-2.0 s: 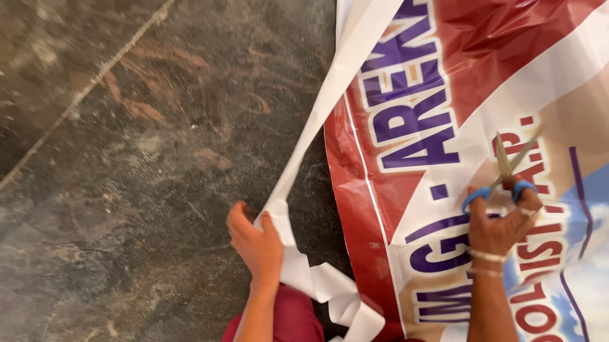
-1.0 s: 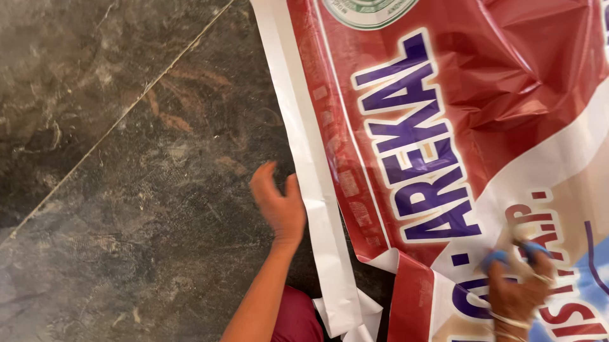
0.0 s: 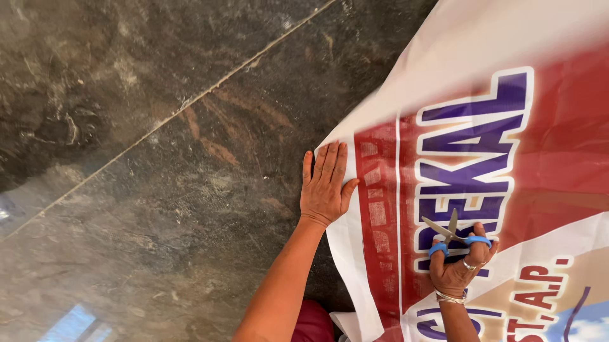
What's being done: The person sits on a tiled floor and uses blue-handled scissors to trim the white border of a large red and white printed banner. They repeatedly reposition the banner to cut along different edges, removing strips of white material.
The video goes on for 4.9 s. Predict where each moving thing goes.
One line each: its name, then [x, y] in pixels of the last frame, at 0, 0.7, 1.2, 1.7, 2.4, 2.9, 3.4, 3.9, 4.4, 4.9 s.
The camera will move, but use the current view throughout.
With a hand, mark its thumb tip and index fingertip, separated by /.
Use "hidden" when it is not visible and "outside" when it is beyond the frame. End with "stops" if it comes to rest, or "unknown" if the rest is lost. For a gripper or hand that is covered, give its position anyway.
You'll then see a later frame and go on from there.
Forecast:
blue-handled scissors: [452, 237] [468, 183] outside [488, 134] [422, 254] [433, 269] [437, 280] [540, 238] [540, 84] [582, 266]
red and white printed banner: [485, 190] [487, 162] [479, 113] [504, 135] [494, 162] [496, 199] [505, 202] [514, 201] [522, 220] [514, 207]
left hand: [358, 177]/[344, 143] [368, 191]/[355, 160] [378, 177]/[365, 143] [368, 141]/[337, 108] [372, 174]/[362, 135] [383, 187]/[372, 141] [378, 184]/[370, 143] [380, 178]/[376, 140] [386, 184]/[386, 142] [388, 184]/[388, 140]
right hand: [439, 240]/[471, 231] [450, 179]/[483, 168] outside [470, 168]/[462, 151] [432, 268]/[416, 265] [449, 286]/[429, 288] [447, 291]/[436, 285] [495, 249]/[516, 232] [497, 121]/[511, 104] [539, 259]/[578, 265]

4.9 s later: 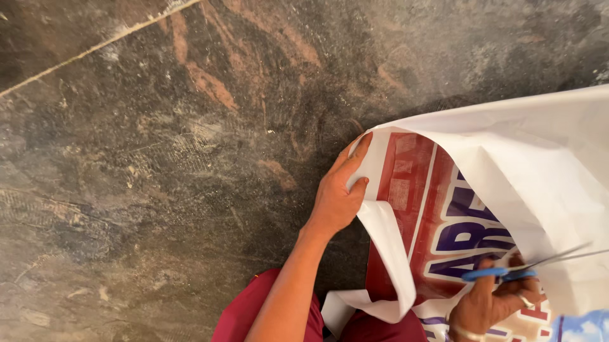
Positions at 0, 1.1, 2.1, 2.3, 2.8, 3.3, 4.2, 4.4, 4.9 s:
blue-handled scissors: [523, 269] [392, 280] [400, 204] [385, 207] [339, 246] [292, 249] [310, 214] [285, 248] [207, 192]
red and white printed banner: [485, 209] [452, 201] [424, 208] [428, 206] [414, 226] [422, 239] [431, 202] [424, 202] [422, 190]
left hand: [364, 181]/[369, 135] [306, 143]/[307, 121] [298, 49]/[293, 42] [288, 87]/[296, 82] [245, 241]/[265, 225] [435, 151]/[495, 144] [251, 137]/[272, 152] [284, 94]/[313, 104] [300, 51]/[383, 63]
right hand: [489, 263]/[520, 269] [372, 250]/[408, 258] [392, 195]/[420, 209] [371, 211]/[397, 221] [322, 251]/[342, 260] [276, 251]/[296, 261] [291, 229]/[316, 232] [267, 248]/[290, 259] [195, 204]/[221, 202]

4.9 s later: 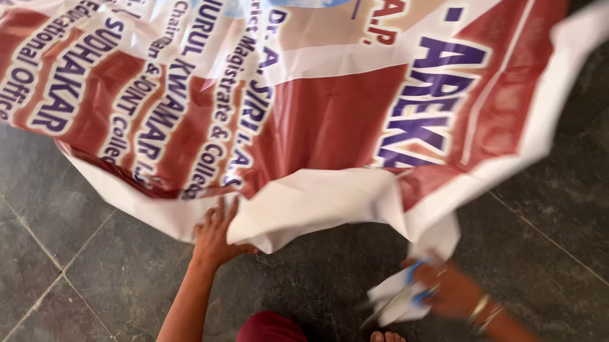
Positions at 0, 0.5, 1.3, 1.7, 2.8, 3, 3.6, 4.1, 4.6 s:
blue-handled scissors: [404, 293] [539, 173] [458, 136] [503, 210] [510, 205] [511, 204] [462, 238] [519, 279] [429, 254]
red and white printed banner: [314, 105] [263, 97] [325, 98] [342, 100] [294, 92] [304, 81] [280, 95] [291, 102] [266, 110]
left hand: [255, 258]/[237, 196] [292, 242]/[284, 220] [305, 225]/[290, 184] [278, 218]/[280, 213] [302, 218]/[304, 191] [295, 209]/[302, 193] [284, 192]/[281, 165] [378, 261]/[376, 211] [357, 222]/[359, 187]
right hand: [421, 301]/[409, 278] [463, 192]/[479, 159] [470, 149]/[474, 122] [493, 215]/[504, 205] unknown

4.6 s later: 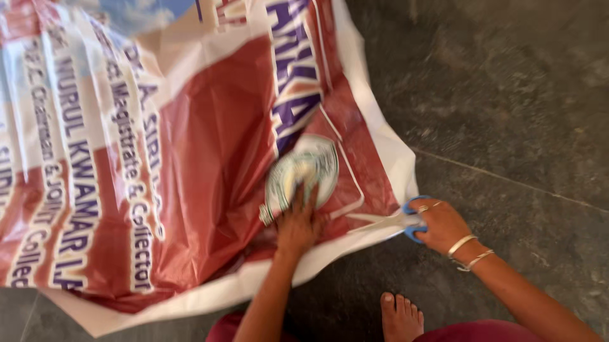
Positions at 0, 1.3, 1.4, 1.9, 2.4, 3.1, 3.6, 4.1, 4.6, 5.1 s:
blue-handled scissors: [400, 220] [422, 286] [424, 287] [432, 301] [433, 306] [432, 308] [429, 304] [424, 301] [417, 297] [413, 299]
red and white printed banner: [200, 152] [212, 182] [214, 189] [222, 195] [225, 194] [225, 198] [225, 195] [225, 196] [226, 191] [227, 191]
left hand: [326, 218]/[315, 187] [388, 263]/[387, 233] [388, 259]/[392, 236] [395, 266]/[400, 245] [397, 271]/[401, 253] [400, 282]/[405, 266] [401, 285]/[407, 270] [399, 290]/[406, 274] [396, 295]/[403, 279] [390, 295]/[397, 280]
right hand: [412, 231]/[410, 207] [425, 295]/[420, 299] [426, 296]/[422, 299] [434, 309]/[430, 314] [434, 315]/[435, 323] [433, 317]/[432, 324] [432, 313]/[431, 320] [426, 309]/[422, 317] [422, 305]/[415, 312] [419, 307]/[414, 314]

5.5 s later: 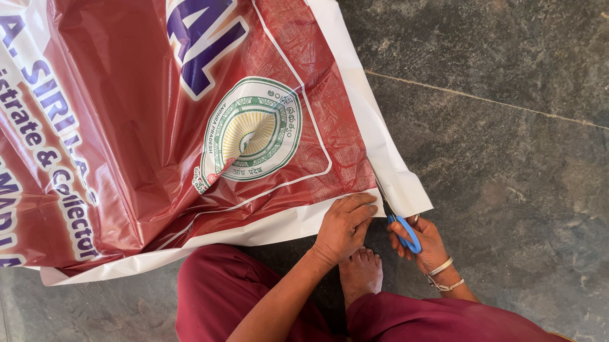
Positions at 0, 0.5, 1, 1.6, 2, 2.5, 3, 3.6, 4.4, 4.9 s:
blue-handled scissors: [394, 217] [394, 218] [392, 216] [405, 209] [414, 201] [417, 192] [418, 187] [421, 180] [426, 173] [410, 176]
red and white printed banner: [190, 131] [191, 135] [189, 136] [194, 144] [205, 150] [205, 152] [211, 149] [215, 157] [219, 155] [205, 137]
left hand: [370, 218]/[374, 210] [371, 220]/[374, 213] [373, 222]/[375, 217] [386, 231]/[388, 224] [398, 232]/[400, 227] [402, 238]/[404, 233] [403, 239]/[404, 235] [409, 242]/[412, 238] [417, 251]/[418, 245] [371, 181]/[361, 146]
right hand: [397, 223]/[392, 228] [399, 225]/[392, 230] [395, 223]/[388, 229] [410, 217]/[406, 222] [420, 212]/[417, 213] [426, 205]/[421, 211] [427, 199]/[419, 207] [431, 191]/[427, 201] [433, 184]/[430, 193] [417, 189]/[411, 197]

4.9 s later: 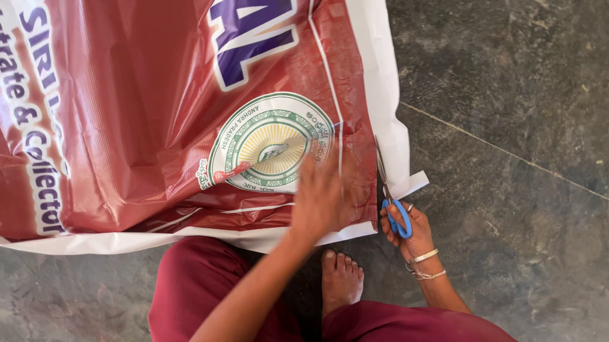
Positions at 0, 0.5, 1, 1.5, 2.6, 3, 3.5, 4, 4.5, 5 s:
blue-handled scissors: [387, 195] [409, 177] [371, 138] [391, 192] [377, 246] [352, 234] [346, 218] [352, 221] [352, 220] [350, 216]
red and white printed banner: [195, 123] [171, 99] [172, 95] [178, 91] [160, 100] [131, 65] [144, 70] [152, 87] [156, 92] [159, 94]
left hand: [353, 194]/[349, 159] [342, 173]/[331, 128] [336, 191]/[342, 157] [334, 186]/[336, 162] [319, 214]/[322, 199] [322, 208]/[326, 188] [318, 213]/[324, 191] [325, 221]/[330, 199] [324, 225]/[332, 201] [323, 226]/[331, 203]
right hand: [393, 208]/[386, 214] [398, 205]/[400, 185] [379, 162]/[385, 135] [373, 209]/[410, 189] [367, 255]/[378, 239] [352, 240]/[342, 246] [348, 220]/[337, 223] [354, 225]/[346, 229] stops

